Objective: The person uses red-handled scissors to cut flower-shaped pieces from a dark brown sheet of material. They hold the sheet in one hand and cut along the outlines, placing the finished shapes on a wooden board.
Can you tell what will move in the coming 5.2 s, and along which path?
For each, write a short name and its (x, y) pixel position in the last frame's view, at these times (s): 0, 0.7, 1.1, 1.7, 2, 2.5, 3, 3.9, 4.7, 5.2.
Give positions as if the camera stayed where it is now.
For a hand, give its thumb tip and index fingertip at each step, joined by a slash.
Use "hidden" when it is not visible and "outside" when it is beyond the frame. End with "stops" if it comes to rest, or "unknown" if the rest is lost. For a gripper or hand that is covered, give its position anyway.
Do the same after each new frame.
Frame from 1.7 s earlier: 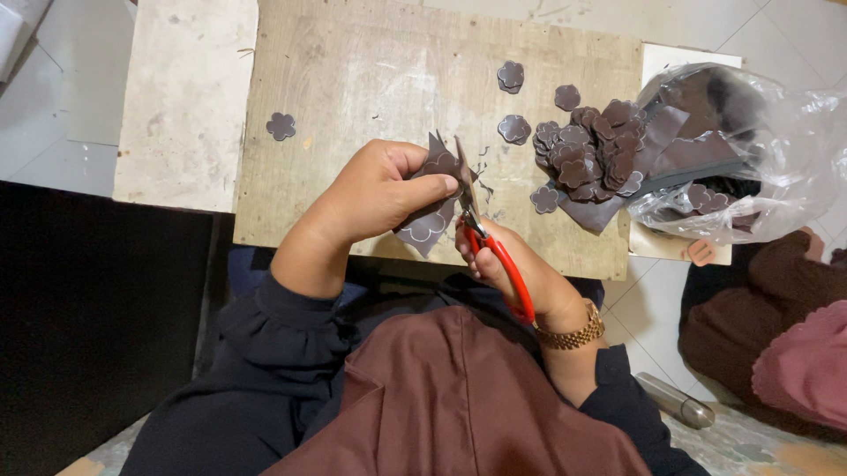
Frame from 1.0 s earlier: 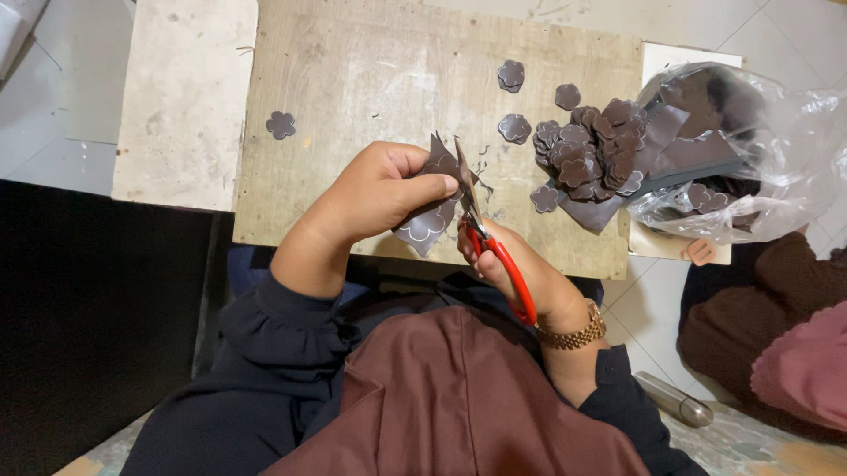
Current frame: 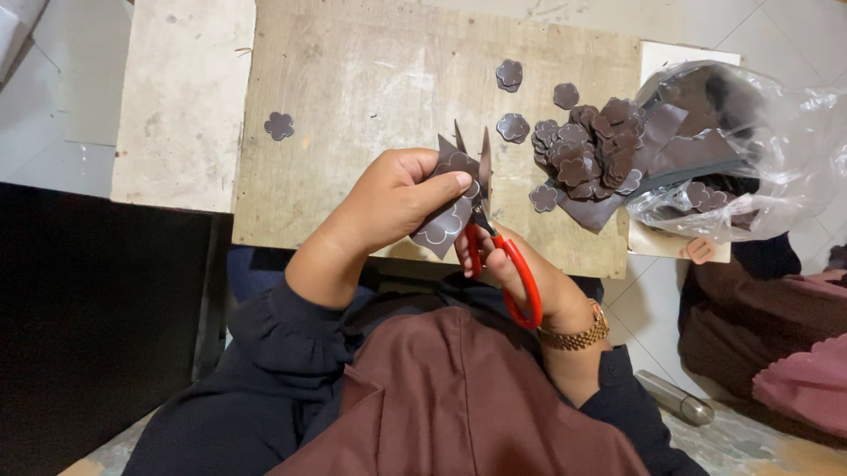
red-handled scissors: (487, 225) (491, 220) (499, 212) (496, 210) (493, 210) (490, 214) (484, 220) (479, 224) (492, 207) (493, 205)
dark brown sheet with flower outlines: (449, 198) (457, 198) (471, 204) (477, 207) (469, 207) (458, 206) (442, 204) (433, 207) (445, 160) (417, 145)
left hand: (465, 177)/(478, 187) (472, 178)/(487, 176) (479, 178)/(472, 174) (480, 177)/(471, 177) (475, 176)/(471, 170) (463, 169)/(470, 167) (455, 168)/(458, 167) (452, 174)/(450, 169) (450, 174)/(494, 171) (472, 155)/(477, 141)
right hand: (499, 257)/(466, 263) (502, 258)/(464, 245) (503, 244)/(466, 243) (495, 243)/(466, 246) (502, 244)/(468, 247) (496, 242)/(466, 241) (488, 239)/(472, 249) (482, 237)/(471, 255) (480, 227)/(471, 232) (494, 219)/(473, 234)

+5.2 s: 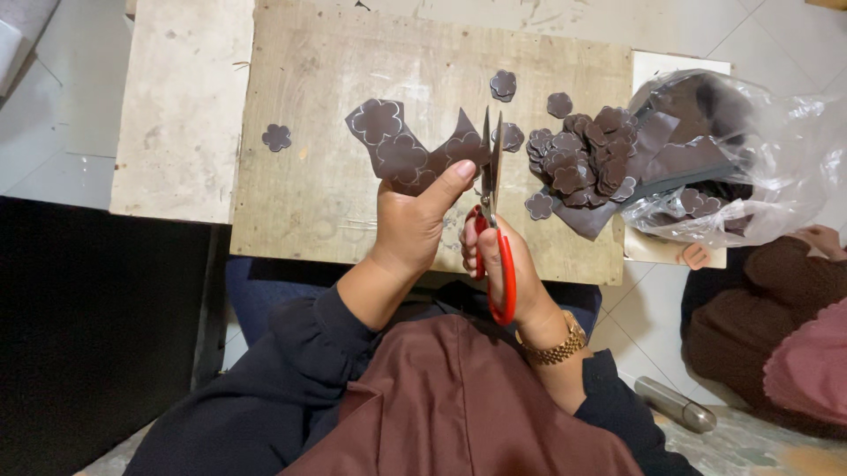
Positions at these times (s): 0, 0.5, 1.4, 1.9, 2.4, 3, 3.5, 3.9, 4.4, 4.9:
red-handled scissors: (488, 214) (492, 211) (485, 219) (481, 219) (480, 218) (554, 155) (568, 150) (467, 218) stops
dark brown sheet with flower outlines: (412, 156) (420, 160) (411, 156) (407, 152) (402, 151) (443, 184) (438, 136) (403, 117) (409, 126) (411, 130)
left hand: (467, 165)/(471, 151) (468, 166)/(473, 156) (454, 165)/(457, 155) (449, 165)/(453, 155) (445, 163)/(449, 150) (465, 212)/(466, 194) (458, 172)/(469, 162) (428, 156)/(434, 142) (438, 160)/(440, 144) (440, 163)/(440, 145)
right hand: (489, 228)/(469, 242) (492, 224)/(468, 239) (485, 225)/(470, 248) (480, 230)/(469, 251) (483, 226)/(470, 252) (494, 183)/(512, 184) (493, 170)/(516, 171) (438, 238)/(441, 233) (453, 234)/(440, 234) (461, 235)/(443, 234)

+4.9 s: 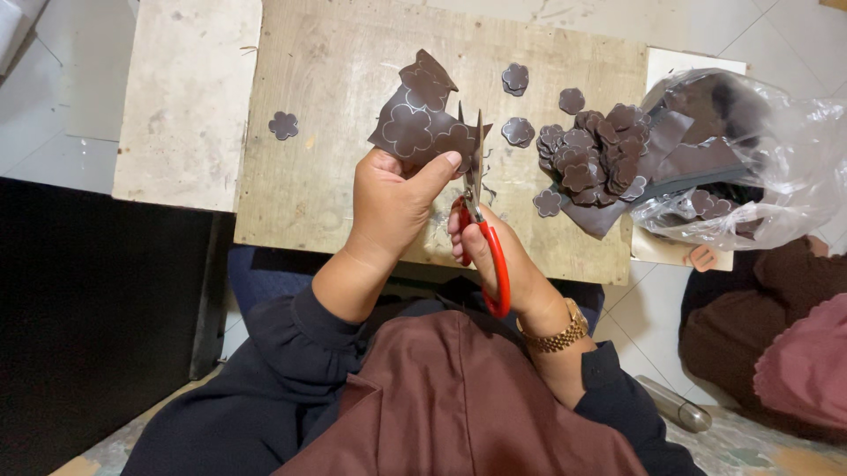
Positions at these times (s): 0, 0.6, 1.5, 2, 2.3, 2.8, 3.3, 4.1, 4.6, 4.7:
red-handled scissors: (475, 213) (476, 214) (478, 220) (476, 221) (478, 222) (477, 221) (481, 223) (480, 226) stops
dark brown sheet with flower outlines: (422, 122) (421, 124) (422, 123) (420, 124) (424, 129) (425, 129) (428, 131) (421, 137) (431, 128) (427, 139)
left hand: (451, 157)/(451, 138) (448, 157)/(450, 143) (446, 157)/(446, 138) (446, 161)/(446, 140) (452, 165)/(454, 145) (450, 167)/(452, 145) (456, 168)/(456, 145) (444, 164)/(448, 152) (452, 171)/(453, 150) (427, 158)/(446, 150)
right hand: (469, 230)/(450, 229) (476, 232)/(455, 239) (480, 234)/(459, 247) (478, 237)/(455, 242) (479, 242)/(455, 241) (479, 241)/(455, 244) (481, 246)/(453, 235) (483, 252)/(459, 245) (492, 251)/(454, 236) (491, 256)/(461, 247)

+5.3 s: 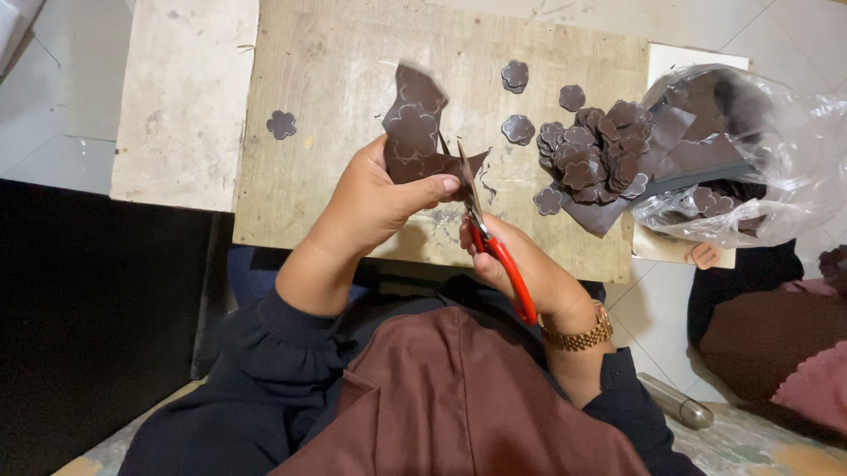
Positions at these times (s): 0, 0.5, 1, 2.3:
red-handled scissors: (482, 231) (485, 233) (484, 233) (496, 215)
dark brown sheet with flower outlines: (420, 139) (429, 138) (429, 137) (426, 157)
left hand: (453, 182)/(447, 154) (458, 183)/(453, 150) (456, 182)/(454, 148) (476, 181)/(479, 195)
right hand: (479, 263)/(468, 248) (492, 264)/(455, 242) (488, 262)/(467, 255) (498, 247)/(462, 238)

